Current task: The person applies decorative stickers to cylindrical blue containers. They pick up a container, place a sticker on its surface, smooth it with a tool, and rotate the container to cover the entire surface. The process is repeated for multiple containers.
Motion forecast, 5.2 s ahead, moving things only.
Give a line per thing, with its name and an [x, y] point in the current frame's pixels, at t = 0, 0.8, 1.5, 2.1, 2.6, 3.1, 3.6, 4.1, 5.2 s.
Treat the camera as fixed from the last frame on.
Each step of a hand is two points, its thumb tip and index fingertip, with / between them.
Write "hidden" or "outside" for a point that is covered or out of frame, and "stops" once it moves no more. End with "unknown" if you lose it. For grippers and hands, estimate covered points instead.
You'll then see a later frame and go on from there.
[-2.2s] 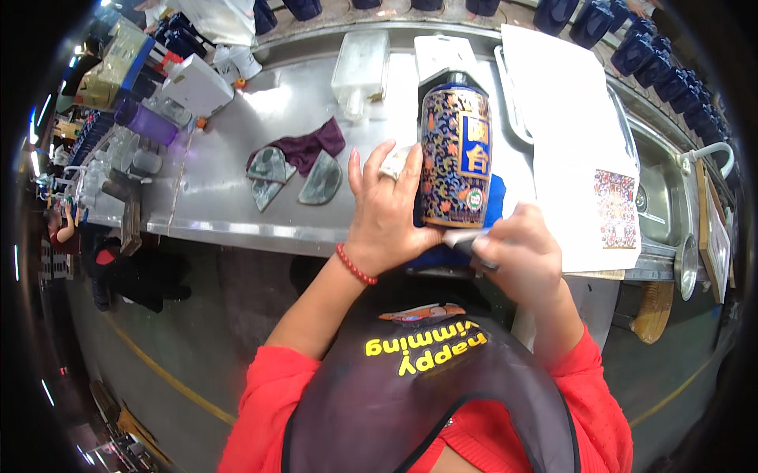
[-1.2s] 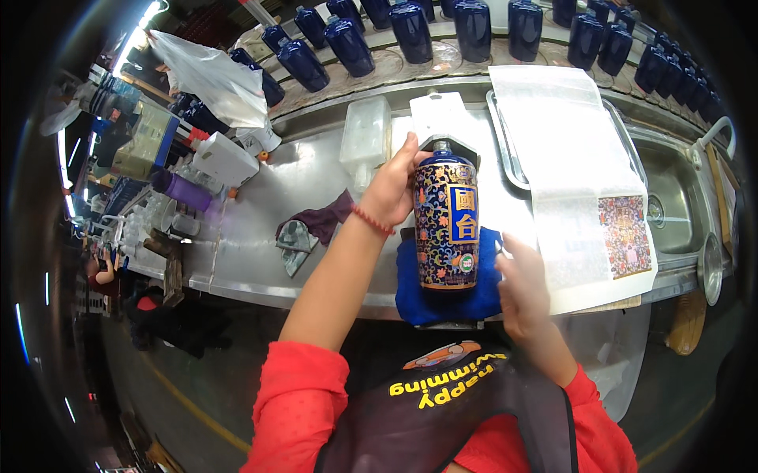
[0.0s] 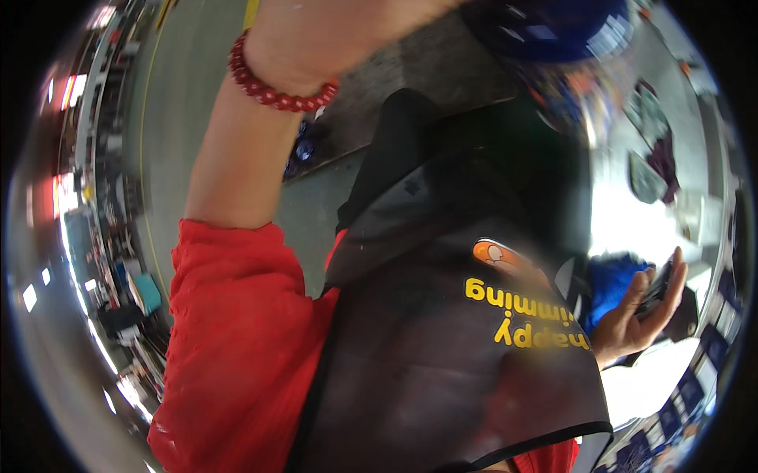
blue patterned bottle: [566, 59] [284, 110] [288, 110] [286, 102] stops
blue patterned bottle: hidden [317, 139] [317, 139] [319, 135] [321, 129] [333, 88] [369, 100] [383, 96] [397, 94]
black scraper tool with white edge: [653, 292] hidden hidden hidden hidden [454, 112] [463, 117] [481, 119] [495, 124]
small white cloth wad: hidden [259, 118] [268, 120] [306, 140] [309, 131] [268, 105] hidden hidden hidden
left hand: outside [276, 106]/[267, 110] [282, 107]/[274, 114] [323, 139]/[315, 136] [325, 131]/[318, 131] [294, 110]/[289, 101] [291, 110]/[301, 102] [290, 97]/[303, 92] [296, 86]/[310, 84]
right hand: [647, 268]/[681, 258] [660, 201]/[674, 183] [671, 212]/[685, 190] [666, 196]/[681, 174] [659, 185]/[674, 164] [449, 106]/[445, 83] [452, 135]/[435, 90] [466, 136]/[451, 88] [477, 135]/[463, 96]

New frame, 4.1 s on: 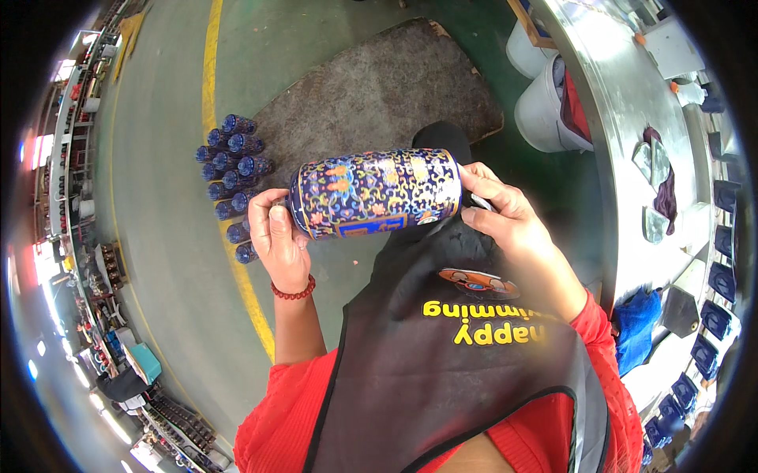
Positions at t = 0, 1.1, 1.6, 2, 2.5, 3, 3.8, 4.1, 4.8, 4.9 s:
blue patterned bottle: [374, 193] [391, 192] [389, 194] [381, 197] [364, 192] [333, 191] [327, 192] [338, 192] [368, 195] [372, 197]
black scraper tool with white edge: [478, 201] [493, 204] [490, 223] [484, 223] [462, 212] [422, 196] [413, 209] [424, 222] [466, 240] [468, 242]
small white cloth wad: hidden hidden hidden hidden [283, 178] [265, 181] [242, 186] [237, 181] hidden hidden
left hand: [271, 204]/[283, 191] [278, 196]/[290, 185] [277, 198]/[286, 178] [274, 194]/[284, 182] [284, 198]/[285, 184] [272, 199]/[273, 189] [267, 188]/[268, 189] [275, 180]/[273, 174] [290, 165]/[291, 164] [294, 162]/[294, 163]
right hand: [465, 220]/[444, 171] [476, 218]/[457, 177] [482, 215]/[451, 181] [472, 219]/[441, 188] [462, 209]/[429, 182] [426, 198]/[402, 174] [419, 206]/[394, 184] [434, 209]/[405, 187] [477, 230]/[439, 201] [480, 233]/[441, 205]

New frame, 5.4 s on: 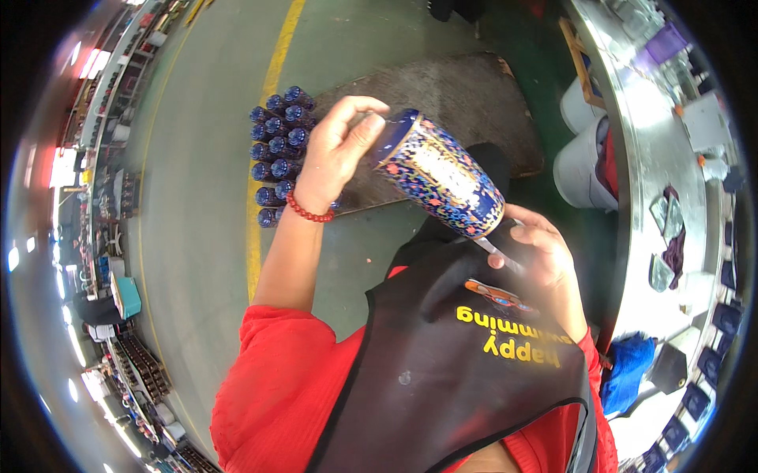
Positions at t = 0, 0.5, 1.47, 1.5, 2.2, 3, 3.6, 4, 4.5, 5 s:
blue patterned bottle: [438, 175] [427, 178] [447, 241] [447, 241] [443, 239] [420, 190] [423, 188] [421, 197] [431, 229] [432, 230]
black scraper tool with white edge: [500, 246] [496, 247] [460, 194] [462, 198] [495, 274] [480, 266] [483, 263] [484, 273] [461, 277] [462, 286]
small white cloth wad: hidden [338, 104] [464, 181] [465, 181] [459, 178] [398, 125] [395, 130] [394, 134] hidden hidden
left hand: [376, 120]/[381, 117] [375, 118]/[381, 114] [456, 168]/[461, 179] [456, 168]/[460, 179] [445, 161]/[451, 177] [372, 118]/[385, 125] [370, 127]/[380, 134] [363, 134]/[382, 136] [410, 159]/[421, 171] [413, 161]/[422, 172]
right hand: [519, 233]/[488, 206] [515, 230]/[479, 213] [473, 231]/[472, 213] [473, 238]/[471, 217] [499, 284]/[497, 271] [488, 271]/[467, 246] [492, 254]/[469, 223] [489, 272]/[469, 243] [478, 298]/[470, 280] [476, 307]/[469, 289]

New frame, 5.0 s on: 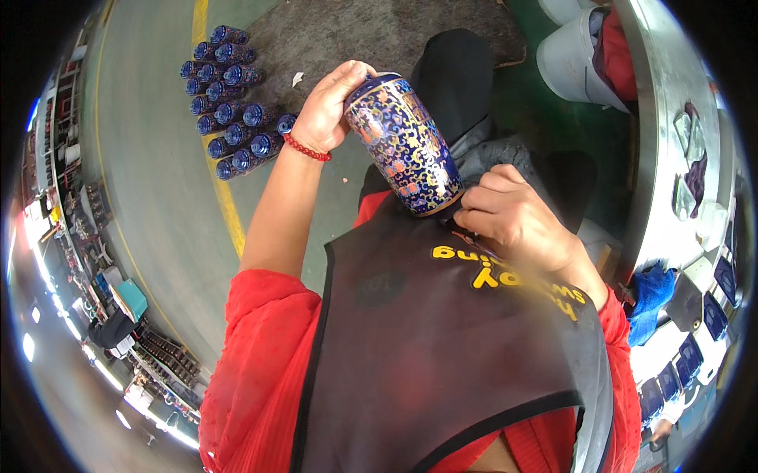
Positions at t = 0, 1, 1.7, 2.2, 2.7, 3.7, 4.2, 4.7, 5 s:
blue patterned bottle: [403, 144] [386, 97] [389, 103] [390, 106] [390, 105] [392, 106] [391, 104] [408, 102] [405, 101]
black scraper tool with white edge: [454, 215] [483, 182] [484, 186] [486, 181] [481, 165] [484, 186] [486, 180] [494, 177] [498, 179]
left hand: [359, 64]/[374, 75] [251, 65]/[289, 47] [251, 75]/[287, 54] [251, 75]/[284, 60] [251, 74]/[287, 53] [258, 75]/[289, 60] [257, 70]/[292, 56] [275, 70]/[296, 51] [282, 65]/[295, 53]
right hand: [476, 241]/[464, 219] [468, 150]/[464, 155] [472, 150]/[471, 160] [478, 140]/[474, 156] [452, 172]/[463, 155] [473, 147]/[471, 162] [478, 139]/[475, 158] [498, 115]/[476, 122] [501, 124]/[484, 134]

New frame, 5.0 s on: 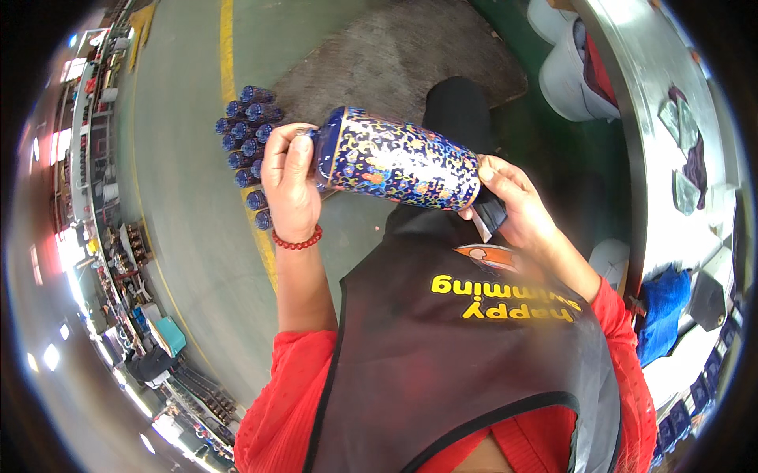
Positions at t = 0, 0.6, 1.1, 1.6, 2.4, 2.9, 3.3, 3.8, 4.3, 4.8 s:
blue patterned bottle: [397, 160] [378, 155] [353, 151] [352, 150] [376, 196] [386, 197] [397, 197] stops
black scraper tool with white edge: [487, 215] [465, 205] [442, 196] [441, 199] [453, 150] [422, 151] [431, 145] [420, 139] stops
small white cloth wad: hidden hidden hidden [257, 134] [354, 136] [374, 132] [383, 128] hidden hidden hidden
left hand: [298, 140]/[307, 128] [311, 142]/[314, 128] [290, 142]/[293, 133] [291, 139]/[292, 128] [341, 141]/[355, 136] [363, 136]/[374, 131] [372, 133]/[384, 130] [381, 129]/[389, 127] [379, 130]/[383, 128] [385, 128]/[388, 127]
right hand: [483, 165]/[471, 177] [466, 160]/[455, 161] [436, 163]/[429, 156] [436, 179]/[426, 166] [472, 159]/[433, 142] [424, 177]/[388, 163] [422, 155]/[396, 137] [398, 167]/[404, 138] [407, 159]/[403, 124] [406, 163]/[395, 136]

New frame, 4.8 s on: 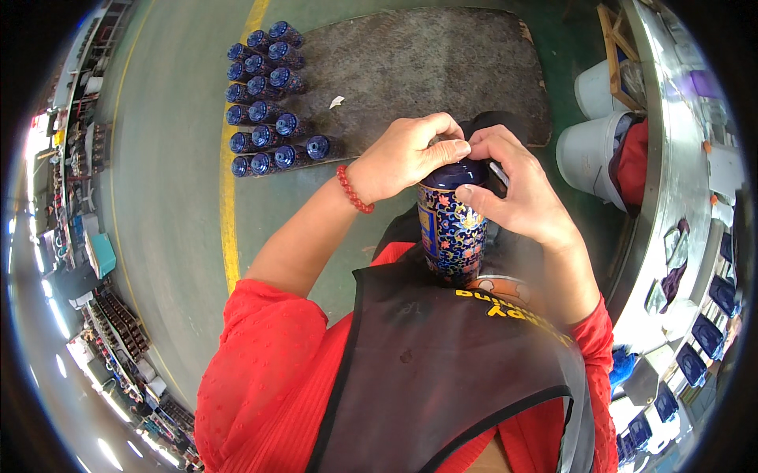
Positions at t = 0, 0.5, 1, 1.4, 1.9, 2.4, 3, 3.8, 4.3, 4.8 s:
blue patterned bottle: [452, 221] [438, 201] [444, 160] [450, 162] [450, 163] [442, 161] [435, 160] [421, 138] [360, 83] [326, 101]
black scraper tool with white edge: [496, 176] [505, 235] [493, 251] [499, 251] [503, 253] [506, 249] [506, 248] [491, 213] [476, 177] [454, 160]
small white cloth wad: hidden hidden [359, 83] [362, 74] hidden hidden hidden hidden [333, 72] [309, 98]
left hand: [468, 149]/[460, 144] [423, 123]/[424, 128] [423, 94]/[401, 95] [424, 98]/[407, 94] [406, 102]/[401, 100] [378, 99]/[385, 102] [368, 96]/[372, 104] [363, 100]/[363, 102] [367, 83]/[351, 78] [330, 98]/[320, 99]
right hand: [472, 192]/[471, 160] [506, 220]/[498, 210] [497, 237]/[479, 213] [510, 228]/[486, 207] [514, 228]/[491, 206] [516, 236]/[492, 204] [517, 233]/[489, 201] [497, 193]/[474, 168] [485, 162]/[471, 138] [458, 149]/[451, 128]

